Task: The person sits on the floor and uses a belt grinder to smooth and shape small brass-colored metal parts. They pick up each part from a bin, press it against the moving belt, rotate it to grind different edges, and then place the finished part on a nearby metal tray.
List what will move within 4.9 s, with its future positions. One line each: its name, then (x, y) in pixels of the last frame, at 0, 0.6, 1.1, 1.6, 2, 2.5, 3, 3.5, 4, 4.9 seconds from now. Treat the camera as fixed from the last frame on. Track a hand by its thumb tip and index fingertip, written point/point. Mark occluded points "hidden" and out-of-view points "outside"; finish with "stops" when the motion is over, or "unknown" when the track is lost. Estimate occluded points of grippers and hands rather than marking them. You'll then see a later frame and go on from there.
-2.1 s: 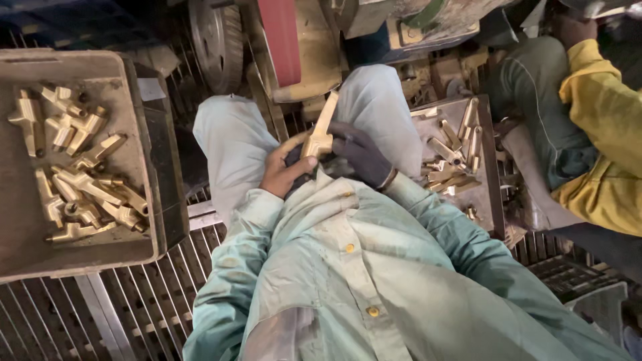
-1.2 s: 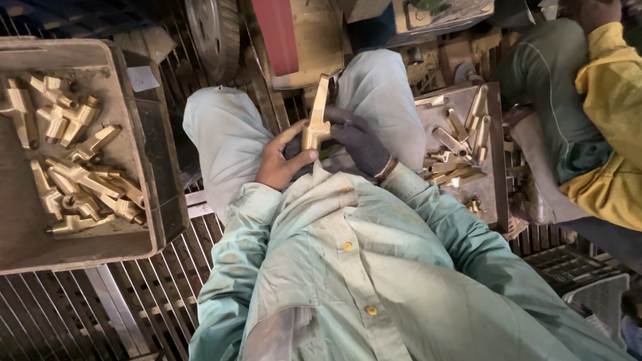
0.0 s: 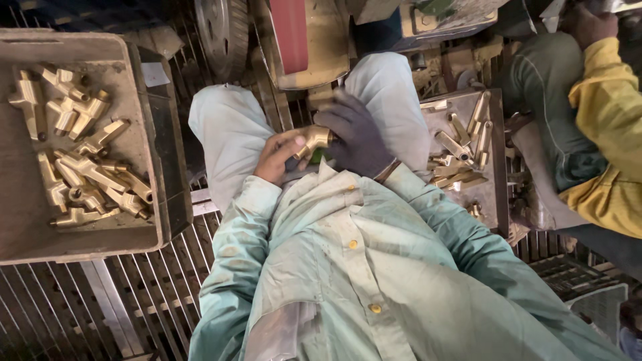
brass T-shaped fitting: (317, 136) (314, 123) (304, 110) (297, 100) (299, 101) (306, 110) (313, 112) (310, 114) (302, 102) (317, 97)
left hand: (302, 139)/(317, 136) (294, 108)/(298, 100) (279, 85)/(284, 82) (274, 77)/(275, 73) (278, 72)/(280, 78) (277, 77)/(286, 90) (283, 84)/(294, 97) (282, 84)/(291, 88) (275, 80)/(279, 76) (325, 140)/(301, 91)
right hand: (326, 142)/(318, 117) (328, 132)/(320, 122) (318, 111)/(306, 101) (309, 101)/(302, 91) (310, 97)/(299, 98) (315, 122)/(309, 100) (318, 137)/(314, 110) (329, 123)/(315, 102) (314, 101)/(301, 99) (317, 121)/(311, 85)

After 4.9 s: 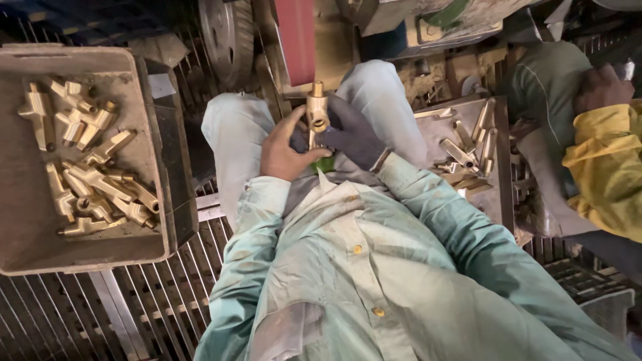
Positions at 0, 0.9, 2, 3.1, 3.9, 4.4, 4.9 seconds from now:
brass T-shaped fitting: (317, 113) (315, 100) (309, 121) (315, 117) (330, 136) (340, 125) (338, 135)
left hand: (325, 154)/(301, 107) (314, 117)/(313, 107) (299, 111)/(311, 116) (306, 119)/(313, 116) (316, 147)/(317, 134) (337, 171)/(329, 140) (237, 143)/(230, 139)
right hand: (317, 138)/(311, 102) (325, 91)/(321, 71) (319, 90)/(310, 90) (323, 84)/(315, 79) (339, 138)/(330, 107) (352, 124)/(337, 103) (350, 148)/(334, 133)

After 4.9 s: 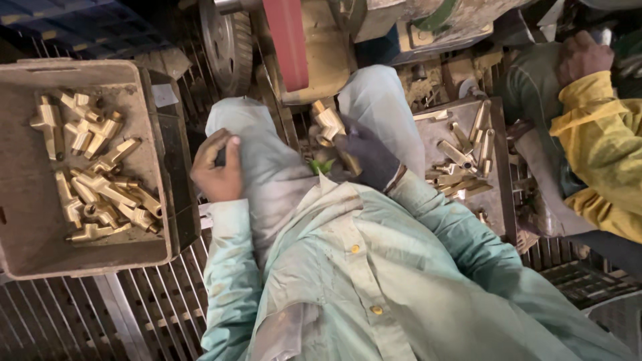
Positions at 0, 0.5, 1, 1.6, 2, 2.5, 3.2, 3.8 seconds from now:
brass T-shaped fitting: (333, 132) (319, 148) (318, 147) (313, 116) (314, 110) (315, 117) (316, 130) (303, 111)
left hand: (238, 143)/(231, 139) (242, 152)/(230, 142) (292, 130)/(296, 136) (277, 110)/(279, 95) (281, 107)/(281, 93) (280, 109)/(282, 97) (279, 119)/(279, 108) (264, 105)/(262, 94)
right hand: (345, 144)/(329, 130) (320, 170)/(322, 161) (332, 159)/(323, 131) (337, 124)/(334, 102) (332, 114)/(330, 97) (329, 106)/(332, 107) (347, 133)/(326, 115) (313, 112)/(311, 98)

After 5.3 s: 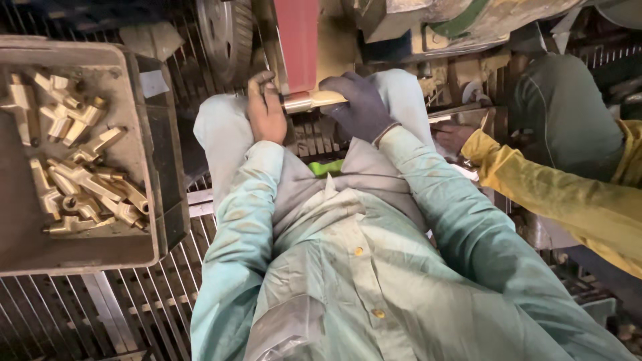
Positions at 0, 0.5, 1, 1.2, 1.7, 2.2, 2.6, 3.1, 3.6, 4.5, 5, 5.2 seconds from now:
brass T-shaped fitting: (312, 100) (312, 102) (307, 108) (312, 108) (315, 107) (318, 146) (340, 125) (305, 134) (294, 119) (291, 112) stops
left hand: (269, 87)/(270, 75) (270, 89)/(270, 79) (270, 97)/(272, 85) (272, 97)/(273, 86) (276, 93)/(274, 86) (283, 111)/(289, 105) (314, 162)/(304, 137) (274, 147)/(276, 136) (272, 130)/(270, 120) (276, 109)/(270, 111) (276, 101)/(277, 114) (275, 107)/(273, 111)
right hand: (324, 108)/(325, 90) (328, 108)/(330, 90) (328, 95)/(337, 96) (332, 91)/(338, 98) (339, 105)/(338, 101) (326, 168)/(314, 141) (342, 136)/(321, 121) (339, 143)/(329, 127) (329, 118)/(321, 108) (326, 104)/(321, 109) (329, 103)/(326, 115) (329, 103)/(325, 109)

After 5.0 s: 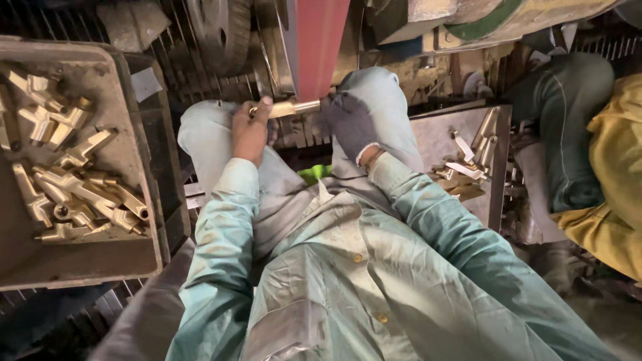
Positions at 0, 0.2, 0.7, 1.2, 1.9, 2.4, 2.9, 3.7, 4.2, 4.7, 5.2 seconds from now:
brass T-shaped fitting: (285, 108) (285, 110) (284, 116) (285, 113) (345, 135) (329, 157) (321, 165) (312, 116) (314, 106) (310, 112) (304, 119)
left hand: (269, 99)/(269, 111) (268, 105)/(265, 109) (267, 118)/(262, 116) (264, 105)/(266, 119) (342, 192)/(328, 167) (249, 163)/(232, 144) (295, 141)/(300, 137) (267, 117)/(281, 120) (272, 106)/(283, 111) (271, 113)/(285, 114) (269, 119)/(280, 118)
right hand: (325, 102)/(321, 114) (325, 102)/(320, 107) (326, 107)/(321, 100) (326, 102)/(323, 109) (347, 150)/(335, 142) (338, 172)/(322, 168) (333, 167)/(322, 172) (340, 125)/(334, 107) (335, 111)/(335, 99) (328, 113)/(335, 103) (327, 112)/(335, 112)

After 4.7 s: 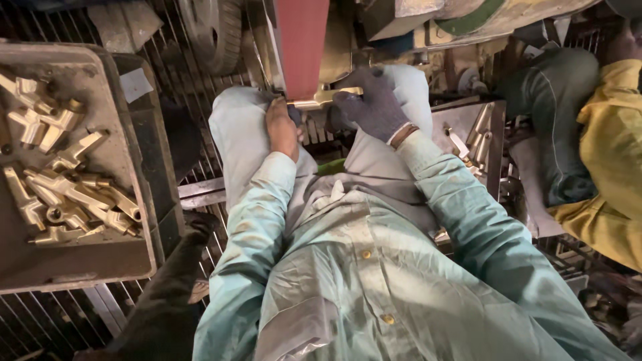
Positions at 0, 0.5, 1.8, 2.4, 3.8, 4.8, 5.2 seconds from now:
brass T-shaped fitting: (319, 98) (313, 106) (325, 92) (324, 94) (327, 87) (329, 102) (338, 135)
left hand: (280, 99)/(293, 101) (277, 105)/(288, 105) (279, 88)/(290, 91) (278, 86)/(288, 92) (276, 76)/(275, 61) (282, 86)/(285, 89) (309, 133)/(299, 128)
right hand: (338, 98)/(345, 89) (337, 97)/(344, 98) (348, 93)/(351, 85) (346, 100)/(340, 80) (351, 90)/(352, 76) (355, 113)/(353, 98) (355, 144)/(354, 120)

